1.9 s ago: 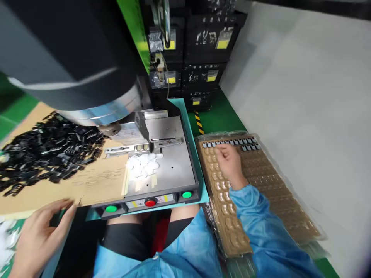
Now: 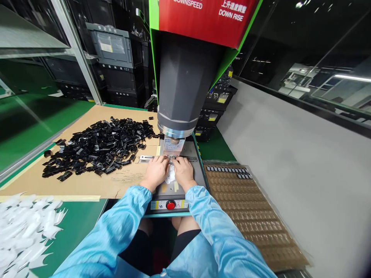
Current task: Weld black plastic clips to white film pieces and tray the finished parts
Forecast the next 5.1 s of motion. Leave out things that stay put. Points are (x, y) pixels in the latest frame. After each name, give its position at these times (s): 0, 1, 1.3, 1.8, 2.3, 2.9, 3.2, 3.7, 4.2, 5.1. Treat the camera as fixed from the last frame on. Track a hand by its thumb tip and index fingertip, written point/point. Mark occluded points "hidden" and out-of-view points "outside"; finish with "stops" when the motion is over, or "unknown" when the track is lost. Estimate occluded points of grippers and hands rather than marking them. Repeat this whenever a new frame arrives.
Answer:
black plastic clip: hidden hidden (130, 173) (129, 178) (131, 177) (167, 159) stops
black plastic clip: hidden hidden (136, 173) (138, 172) (139, 172) (172, 159) stops
left hand: (169, 165)/(170, 161) (131, 172)/(127, 163) (132, 180)/(128, 165) (128, 181)/(127, 177) (129, 182)/(129, 181) (168, 160)/(167, 158) (170, 163)/(168, 158) (135, 205)/(146, 188) (138, 177)/(136, 170) (137, 174)/(134, 172)
right hand: (175, 165)/(170, 159) (177, 168)/(173, 161) (173, 170)/(170, 164) (137, 176)/(137, 170) (142, 174)/(139, 171) (173, 162)/(172, 158) (173, 164)/(172, 156) (203, 202)/(198, 186) (192, 185)/(191, 178) (187, 178)/(186, 174)

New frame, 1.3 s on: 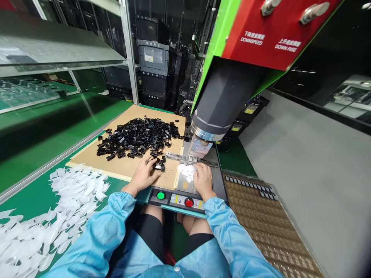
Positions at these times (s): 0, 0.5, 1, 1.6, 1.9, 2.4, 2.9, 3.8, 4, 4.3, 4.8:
black plastic clip: (158, 166) (157, 170) (159, 170) (191, 161) stops
black plastic clip: (163, 168) (164, 167) (165, 167) (195, 162) stops
left hand: (159, 173)/(157, 160) (156, 173)/(155, 169) (157, 173)/(157, 173) (192, 161)/(190, 160) (193, 165)/(192, 160) (160, 195)/(171, 182) (166, 171)/(164, 165) (163, 168)/(161, 166) (154, 165)/(152, 162) stops
right hand: (196, 171)/(193, 165) (164, 170)/(163, 165) (168, 169)/(166, 167) (196, 164)/(196, 160) (196, 166)/(195, 159) (222, 209)/(218, 193) (213, 190)/(212, 183) (208, 182)/(207, 179) stops

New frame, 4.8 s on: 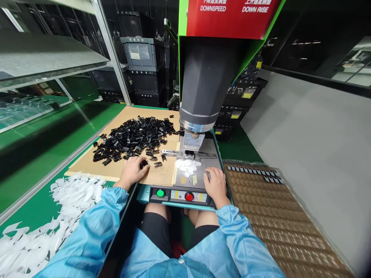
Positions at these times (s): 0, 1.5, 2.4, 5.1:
black plastic clip: (187, 153) (187, 174) (185, 187) (262, 181)
black plastic clip: (192, 153) (193, 172) (195, 186) (273, 181)
left hand: (148, 165)/(146, 160) (188, 179)/(187, 172) (184, 187)/(183, 183) unknown
right hand: (206, 174)/(205, 171) (191, 177)/(192, 168) (196, 187)/(196, 179) (263, 183)/(265, 181)

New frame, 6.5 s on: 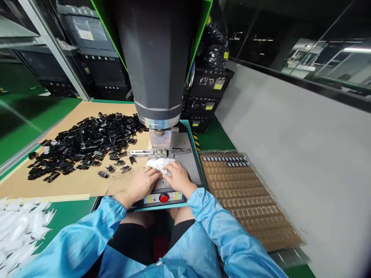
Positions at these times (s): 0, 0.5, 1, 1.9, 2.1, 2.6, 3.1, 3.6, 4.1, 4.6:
black plastic clip: hidden hidden hidden hidden hidden hidden (126, 171) (125, 173) (133, 164) (159, 152)
black plastic clip: (133, 160) (133, 160) (133, 160) (133, 160) (133, 160) (133, 160) (132, 153) (138, 164) (185, 169) (171, 152)
white film piece: hidden (156, 167) (151, 158) (158, 151) hidden hidden hidden hidden (157, 152) hidden
white film piece: (165, 171) (165, 170) (166, 167) (163, 151) hidden hidden hidden hidden (164, 151) hidden
left hand: (157, 179)/(164, 176) (154, 176)/(158, 177) (148, 163)/(153, 159) (157, 158)/(163, 151) (155, 161)/(160, 153) (129, 172)/(132, 167) (127, 172)/(129, 171) (130, 172)/(128, 170) (133, 167)/(135, 164) (159, 155)/(161, 151)
right hand: (165, 176)/(163, 170) (164, 172)/(165, 170) (167, 171)/(167, 170) (166, 157)/(162, 150) (166, 160)/(161, 149) (166, 162)/(161, 151) (131, 160)/(127, 158) (139, 166)/(137, 164) (186, 170)/(183, 167) (175, 156)/(171, 152)

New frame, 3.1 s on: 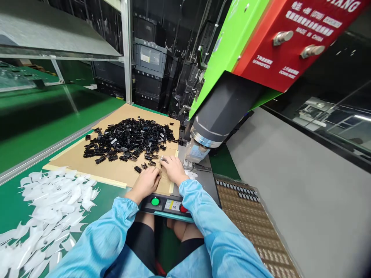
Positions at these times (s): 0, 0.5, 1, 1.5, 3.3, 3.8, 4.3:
black plastic clip: (158, 175) (157, 175) (167, 170) (187, 165) hidden hidden (187, 166)
black plastic clip: (163, 160) (167, 171) (207, 187) (197, 169) hidden hidden (191, 167)
left hand: (159, 176)/(160, 175) (161, 176)/(159, 174) (167, 173)/(167, 170) (187, 169)/(188, 165) unknown
right hand: (164, 166)/(160, 163) (169, 173)/(168, 171) (210, 189)/(206, 185) (201, 173)/(198, 168) (207, 208)/(207, 195) (207, 207)/(207, 196) (202, 174)/(202, 173)

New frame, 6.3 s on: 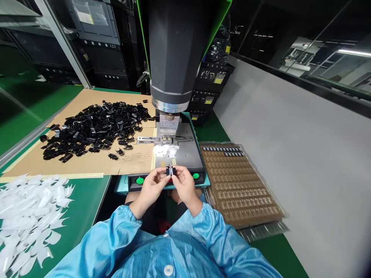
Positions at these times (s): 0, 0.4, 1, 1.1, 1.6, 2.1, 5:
black plastic clip: (168, 171) (166, 172) (166, 173) (166, 173) (167, 174) (167, 175) (223, 154)
black plastic clip: (174, 171) (173, 171) (176, 172) (176, 172) (175, 172) (175, 173) (228, 153)
right hand: (172, 175)/(173, 167) (172, 174)/(174, 167) (177, 171)/(175, 165) (177, 171)/(175, 165) (175, 175)/(174, 165) (175, 176)/(176, 165) (224, 156)/(225, 152)

